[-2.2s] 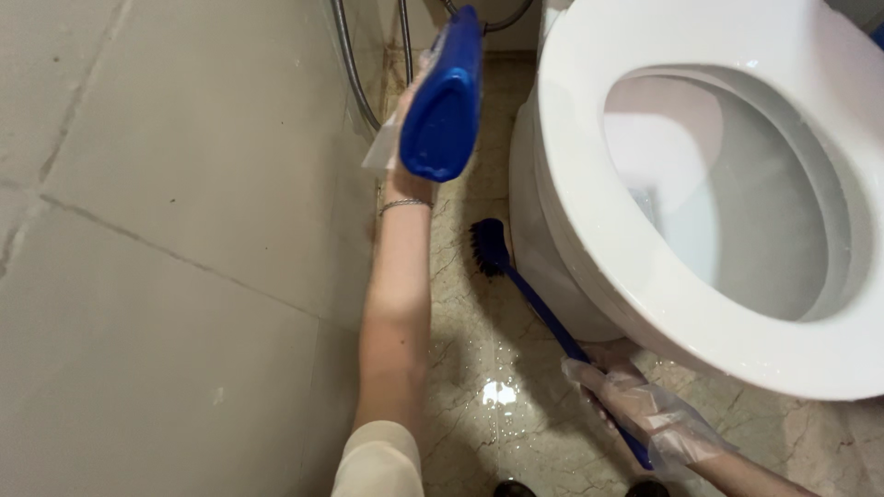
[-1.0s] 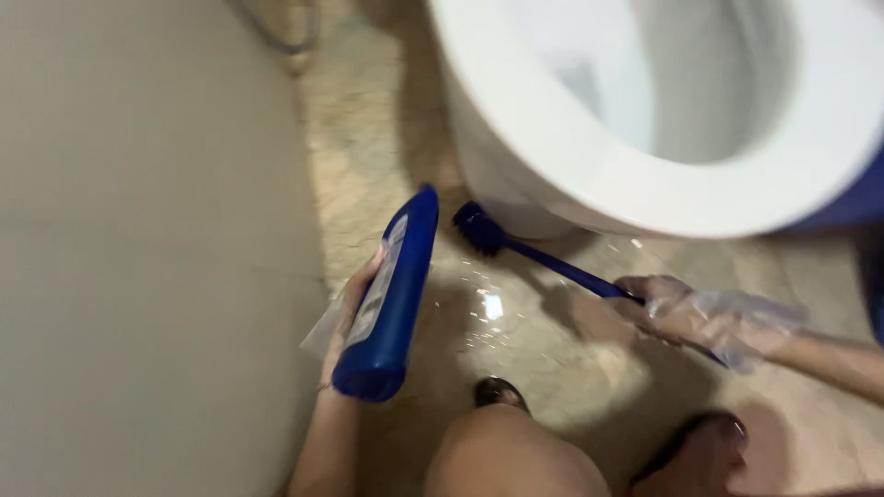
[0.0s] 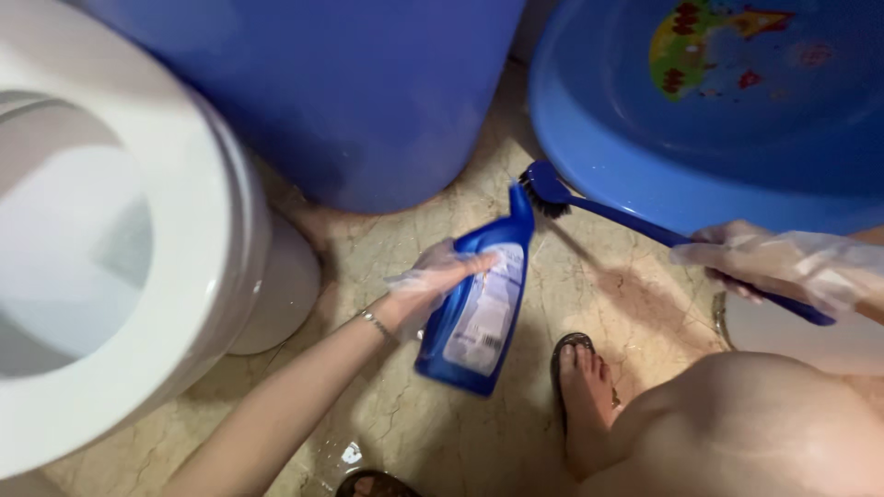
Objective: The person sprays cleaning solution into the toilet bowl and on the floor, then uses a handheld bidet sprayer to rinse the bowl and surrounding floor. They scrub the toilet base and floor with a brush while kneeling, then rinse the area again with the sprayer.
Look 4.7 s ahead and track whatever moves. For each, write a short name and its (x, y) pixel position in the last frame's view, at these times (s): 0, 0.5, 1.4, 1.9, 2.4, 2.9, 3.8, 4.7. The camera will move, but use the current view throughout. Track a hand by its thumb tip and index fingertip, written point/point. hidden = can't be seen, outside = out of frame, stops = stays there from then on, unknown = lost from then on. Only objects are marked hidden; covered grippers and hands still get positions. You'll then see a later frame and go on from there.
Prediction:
blue cleaner bottle: (479, 301) (510, 133) hidden hidden (324, 165) (324, 165) (324, 165) hidden
blue long-handled scrub brush: (656, 235) (676, 237) (237, 384) (121, 399) (109, 348) (143, 332) (84, 332) (43, 318)
left hand: (498, 262)/(481, 260) (526, 164)/(488, 135) (253, 391)/(259, 388) (153, 439)/(160, 437) (146, 371)/(169, 373) (167, 369)/(165, 376) (133, 381)/(130, 380) (83, 326)/(89, 327)
right hand: (667, 256)/(677, 257) (688, 298)/(686, 299) (261, 360)/(257, 340) (51, 395)/(39, 389) (112, 324)/(125, 314) (160, 344)/(171, 344) (109, 335)/(114, 337) (128, 283)/(138, 289)

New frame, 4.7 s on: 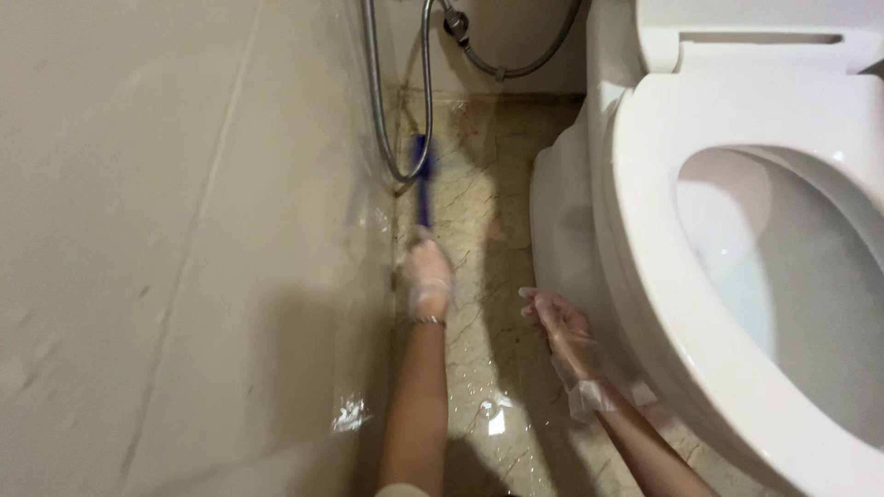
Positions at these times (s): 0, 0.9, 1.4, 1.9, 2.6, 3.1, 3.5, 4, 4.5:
blue long-handled scrub brush: (424, 200) (421, 118) (426, 116) (478, 154) (520, 112) (473, 160) (442, 208) (473, 316) (380, 281)
left hand: (435, 241)/(429, 238) (435, 164)/(428, 160) (439, 162)/(432, 159) (459, 201)/(452, 180) (507, 160)/(503, 147) (461, 225)/(453, 218) (432, 293)/(425, 271) (440, 402)/(434, 367) (391, 367)/(379, 338)
right hand: (544, 302)/(526, 299) (550, 233)/(533, 223) (558, 239)/(544, 234) (552, 231)/(536, 219) (544, 236)/(535, 229) (543, 262)/(532, 251) (539, 288)/(531, 278) (538, 298)/(532, 288) (546, 302)/(539, 292)

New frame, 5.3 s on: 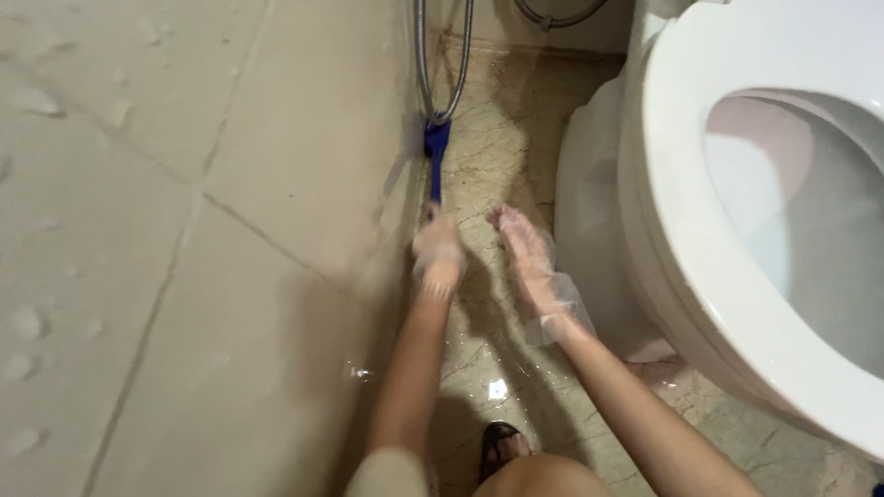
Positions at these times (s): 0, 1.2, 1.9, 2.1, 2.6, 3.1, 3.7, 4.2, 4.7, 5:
blue long-handled scrub brush: (437, 168) (495, 99) (417, 207) (434, 272) (372, 325) (467, 320) (384, 359) (491, 378) (380, 359) (432, 344)
left hand: (447, 235)/(427, 202) (465, 144)/(460, 138) (402, 287)/(398, 275) (388, 358)/(387, 329) (382, 434)/(378, 431) (437, 424)/(434, 402) (395, 474)/(377, 431) (433, 461)/(426, 423) (395, 470)/(378, 425) (402, 429)/(401, 400)
right hand: (509, 226)/(498, 214) (562, 234)/(542, 208) (547, 288)/(516, 264) (522, 296)/(530, 314) (512, 347)/(509, 332) (557, 298)/(525, 296) (604, 337)/(538, 317) (577, 317)/(524, 309) (548, 329)/(511, 330) (551, 322)/(513, 321)

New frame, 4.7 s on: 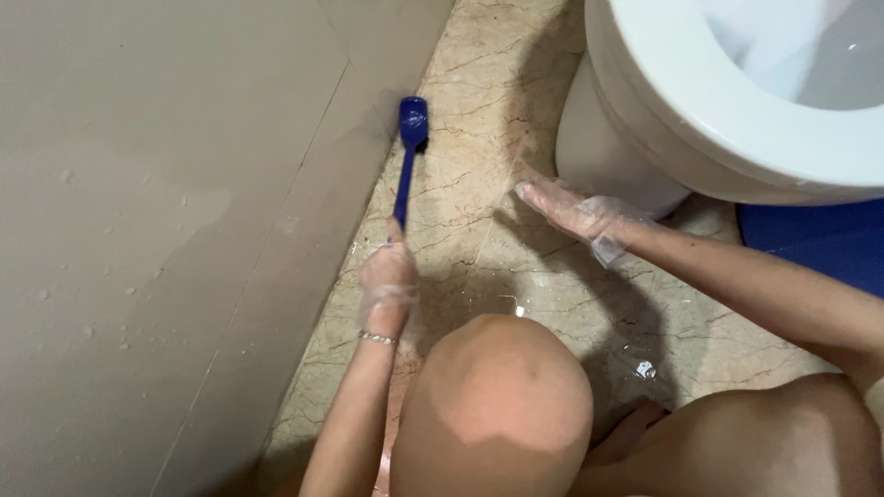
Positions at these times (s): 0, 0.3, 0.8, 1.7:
blue long-handled scrub brush: (407, 168) (452, 152) (409, 166) (404, 186)
left hand: (405, 262)/(397, 228) (416, 225)/(419, 195) (398, 249)/(404, 209) (409, 286)/(391, 251)
right hand: (558, 184)/(524, 172) (565, 190)/(529, 182) (586, 206)/(540, 195) (530, 176)/(532, 173)

